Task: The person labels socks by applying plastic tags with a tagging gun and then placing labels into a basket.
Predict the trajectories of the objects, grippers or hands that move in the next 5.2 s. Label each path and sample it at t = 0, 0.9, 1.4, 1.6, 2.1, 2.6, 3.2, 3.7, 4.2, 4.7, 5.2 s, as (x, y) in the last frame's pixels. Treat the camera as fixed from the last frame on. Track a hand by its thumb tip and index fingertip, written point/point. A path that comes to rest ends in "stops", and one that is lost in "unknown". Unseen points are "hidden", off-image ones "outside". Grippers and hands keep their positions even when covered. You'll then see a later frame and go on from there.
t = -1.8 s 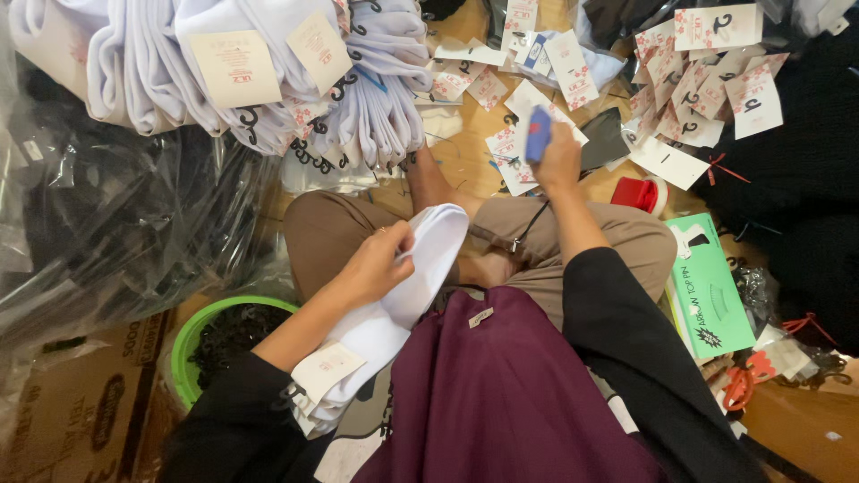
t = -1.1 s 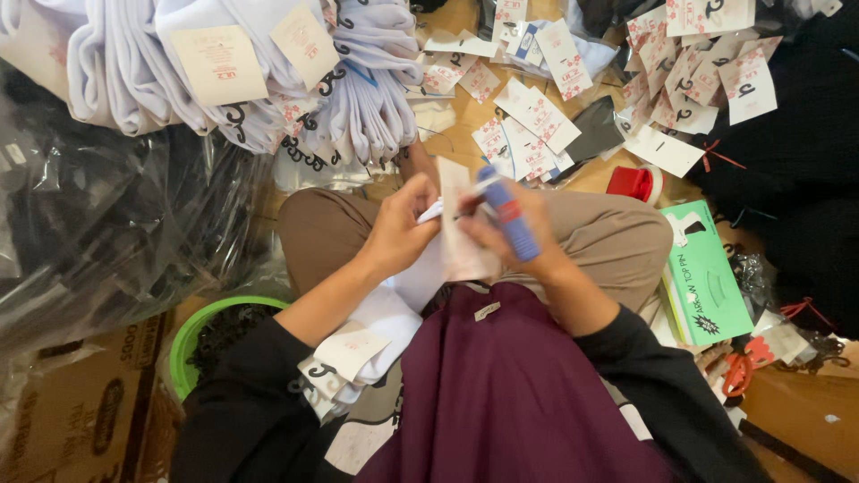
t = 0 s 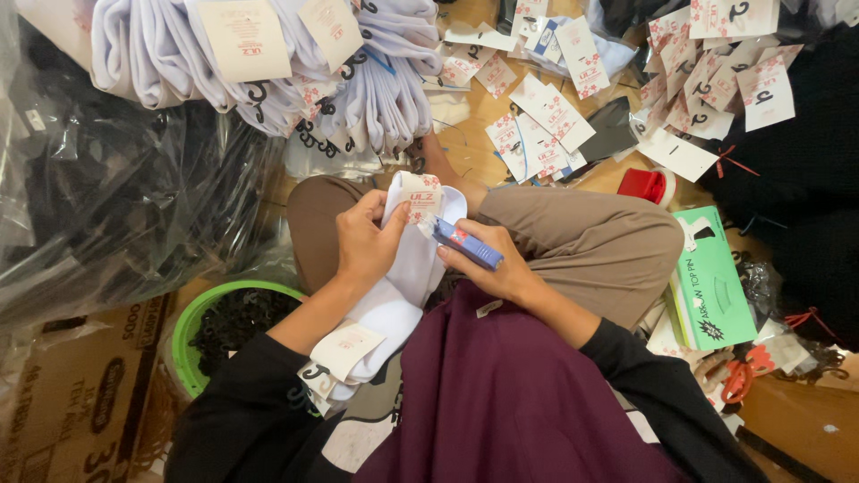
blue tagging gun: (467, 244) (460, 238) (469, 227) (472, 224) (554, 132) (536, 126) (604, 180) (499, 208) (517, 198) (468, 242) (466, 243)
floral paper label: (420, 200) (430, 196) (431, 176) (427, 173) hidden hidden hidden hidden hidden hidden hidden
floral paper label: (507, 145) (507, 145) (507, 145) (507, 145) (507, 145) (512, 133) (532, 192) (450, 227) (447, 229) (419, 200) (416, 200)
left hand: (408, 206)/(403, 210) (412, 223)/(416, 219) (432, 212)/(442, 196) (431, 210)/(445, 184) (350, 258)/(382, 306) (405, 246)/(404, 245) (456, 209)/(441, 201) (440, 227)/(433, 182) (437, 228)/(433, 226) (404, 201)/(403, 208) (401, 203)/(398, 214)
right hand: (439, 253)/(451, 256) (431, 239)/(443, 250) (434, 228)/(442, 251) (451, 206)/(444, 243) (516, 137)/(522, 145) (516, 141)/(520, 130) (528, 186)/(535, 176) (459, 224)/(467, 200) (464, 205)/(468, 192) (436, 255)/(445, 261) (432, 248)/(440, 265)

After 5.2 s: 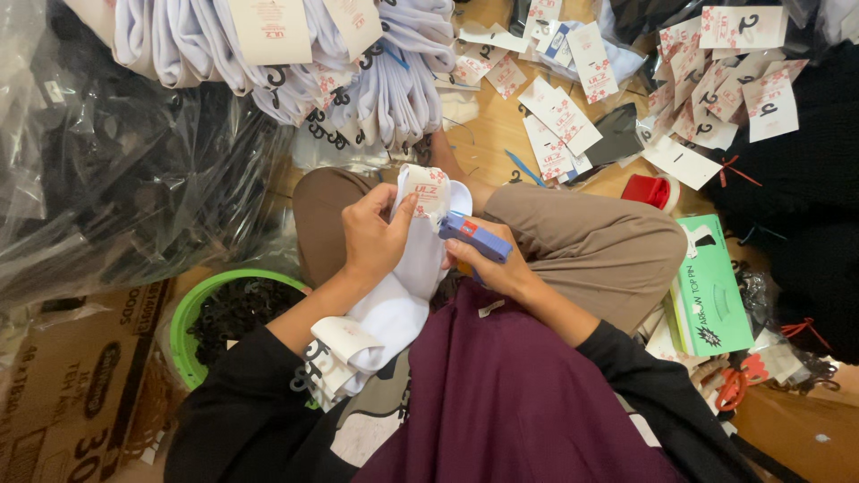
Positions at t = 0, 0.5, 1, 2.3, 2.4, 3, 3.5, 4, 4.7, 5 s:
blue tagging gun: (475, 237) (472, 235) (471, 229) (513, 60) (534, 56) (506, 131) (509, 194) (502, 178) (484, 232) (470, 230)
bunch of white socks: (396, 295) (396, 298) (400, 305) (393, 269) (397, 263) (403, 260) (401, 279) (397, 290) (404, 282) (405, 288)
floral paper label: hidden hidden hidden (478, 54) (509, 34) (500, 143) (468, 198) (457, 222) (434, 189) (443, 189)
left hand: (411, 197)/(408, 207) (416, 200)/(416, 200) (449, 217)/(443, 179) (401, 229)/(388, 225) (402, 230)/(392, 224) (439, 214)/(435, 201) (461, 197)/(449, 174) (431, 231)/(438, 208) (413, 204)/(411, 199) (423, 211)/(430, 199)
right hand: (442, 242)/(449, 259) (442, 241)/(447, 258) (440, 232)/(454, 249) (512, 79)/(511, 54) (518, 76)/(522, 65) (511, 145)/(512, 124) (470, 204)/(482, 177) (462, 218)/(466, 191) (449, 243)/(461, 252) (442, 232)/(455, 241)

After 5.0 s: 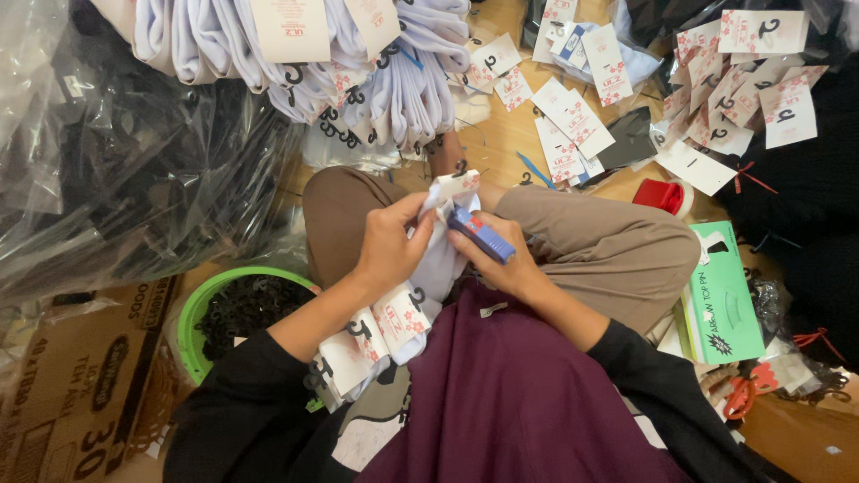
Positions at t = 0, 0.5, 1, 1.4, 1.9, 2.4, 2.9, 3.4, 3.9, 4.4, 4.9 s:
blue tagging gun: (481, 233) (483, 223) (487, 219) (561, 128) (483, 80) (479, 72) (605, 94) (557, 134) (529, 213) (522, 186) (488, 242)
bunch of white socks: (413, 290) (413, 293) (416, 288) (387, 266) (389, 266) (395, 276) (410, 263) (414, 290) (427, 292) (416, 286) (416, 284)
floral paper label: (454, 192) (446, 174) (447, 166) (390, 247) hidden hidden hidden hidden hidden hidden hidden
floral paper label: hidden hidden hidden hidden hidden hidden hidden (564, 171) (482, 218) (462, 208) (438, 190)
floral paper label: hidden hidden hidden hidden (504, 45) (499, 36) (490, 157) stops
left hand: (433, 213)/(441, 201) (448, 206)/(454, 191) (450, 199)/(459, 179) (378, 191)/(405, 187) (412, 226)/(391, 211) (411, 240)/(401, 233) (440, 227)/(433, 174) (441, 211)/(430, 195) (473, 200)/(466, 193) (441, 215)/(441, 212) (423, 203)/(414, 199)
right hand: (452, 235)/(465, 244) (451, 227)/(465, 248) (473, 203)/(461, 241) (516, 142)/(526, 140) (493, 66)/(493, 68) (490, 57)/(488, 56) (568, 112)/(585, 105) (562, 154)/(561, 127) (480, 225)/(488, 184) (479, 195)/(499, 172) (452, 244)/(461, 255)

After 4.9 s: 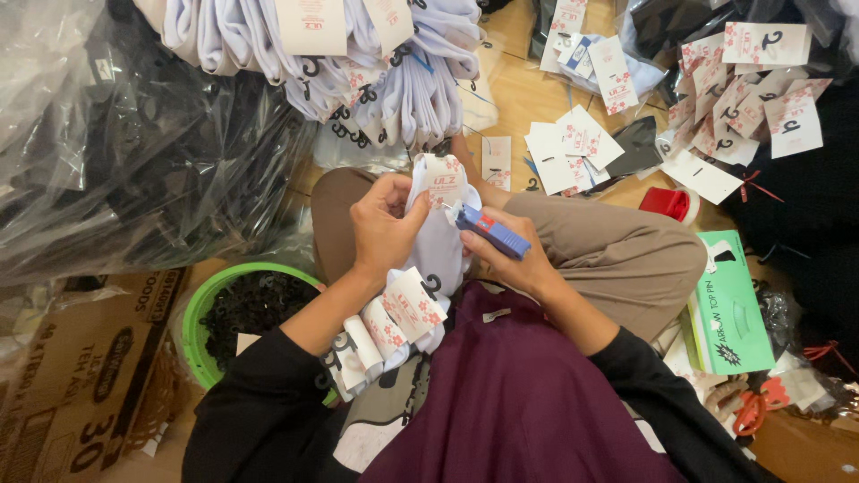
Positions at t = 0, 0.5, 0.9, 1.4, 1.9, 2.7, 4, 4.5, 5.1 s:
blue tagging gun: (493, 232) (486, 232) (488, 223) (492, 222) (541, 144) (480, 227) (535, 173) (500, 228) (496, 225)
bunch of white socks: (420, 275) (421, 279) (422, 290) (430, 291) (390, 289) (396, 295) (413, 277) stops
floral paper label: (444, 182) (450, 179) (457, 175) (451, 161) (252, 290) (382, 242) hidden hidden hidden
floral paper label: hidden hidden hidden hidden hidden (440, 212) (471, 199) (451, 181) (462, 181)
left hand: (429, 195)/(421, 191) (433, 198)/(429, 195) (444, 207)/(444, 186) (456, 201)/(467, 190) (397, 262)/(393, 292) (422, 200)/(423, 215) (452, 206)/(446, 201) (432, 195)/(431, 191) (445, 208)/(448, 194)
right hand: (457, 233)/(465, 245) (457, 227)/(468, 243) (455, 220)/(467, 247) (467, 205)/(464, 242) (514, 163)/(527, 160) (421, 245)/(432, 237) (486, 197)/(499, 180) (462, 229)/(472, 235) (463, 224)/(478, 239)

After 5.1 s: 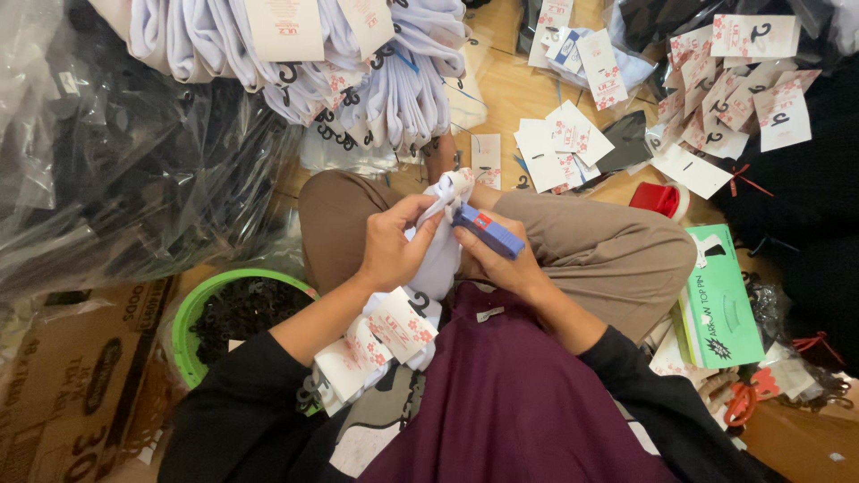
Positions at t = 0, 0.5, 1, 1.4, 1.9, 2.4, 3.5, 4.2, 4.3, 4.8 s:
blue tagging gun: (489, 231) (487, 228) (557, 195) (477, 160) (624, 130) (570, 222) (515, 228) (517, 215) (517, 211) (704, 82)
bunch of white socks: (409, 288) (414, 294) (392, 280) (378, 301) (388, 299) (415, 293) (419, 281) (429, 281) (433, 279) (401, 277)
floral paper label: (454, 188) (439, 181) (421, 199) hidden hidden hidden hidden hidden hidden hidden
floral paper label: (486, 160) (486, 160) (486, 160) (485, 140) (569, 131) (522, 205) (483, 181) (477, 167) (483, 167) (476, 201)
left hand: (436, 216)/(440, 201) (443, 208)/(455, 191) (393, 207)/(391, 170) (416, 233)/(397, 220) (435, 230)/(427, 187) (496, 196)/(500, 182) (466, 195)/(464, 183) (476, 194)/(491, 175) (476, 195)/(492, 166) (434, 205)/(424, 241)
right hand: (455, 231)/(470, 245) (466, 214)/(462, 247) (504, 214)/(516, 222) (482, 174)/(484, 151) (581, 128)/(593, 122) (524, 210)/(541, 188) (487, 228)/(501, 236) (494, 200)/(492, 240) (499, 195)/(491, 239) (672, 90)/(679, 82)

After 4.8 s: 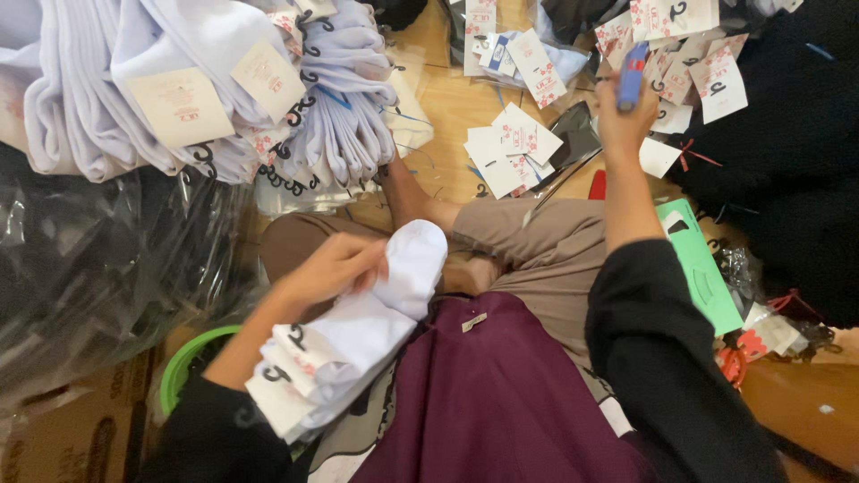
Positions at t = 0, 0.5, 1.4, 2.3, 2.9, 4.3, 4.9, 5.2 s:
blue tagging gun: (631, 78) (632, 72) (496, 238) (470, 257) (463, 257) (638, 95) (653, 71) (653, 69)
bunch of white socks: (362, 325) (382, 315) (399, 324) (400, 315) (402, 317) (365, 331) (372, 311) (378, 306)
floral paper label: (427, 234) (432, 256) hidden hidden hidden hidden hidden hidden
floral paper label: hidden (589, 84) (445, 259) (416, 221) (423, 224) (335, 367) stops
floral paper label: hidden hidden hidden hidden hidden (616, 105) (626, 71) (624, 82)
left hand: (383, 248)/(381, 284) (414, 259)/(406, 255) (439, 236)/(432, 212) (409, 221)/(406, 223) (413, 230)/(414, 223) (393, 262)/(376, 260) (417, 230)/(425, 180) (423, 221)/(416, 203)
right hand: (602, 90)/(607, 81) (615, 78)/(625, 72) (446, 255)/(449, 210) (440, 266)/(449, 269) (438, 262)/(453, 269) (617, 113)/(639, 105) (633, 68)/(638, 69) (627, 69)/(641, 68)

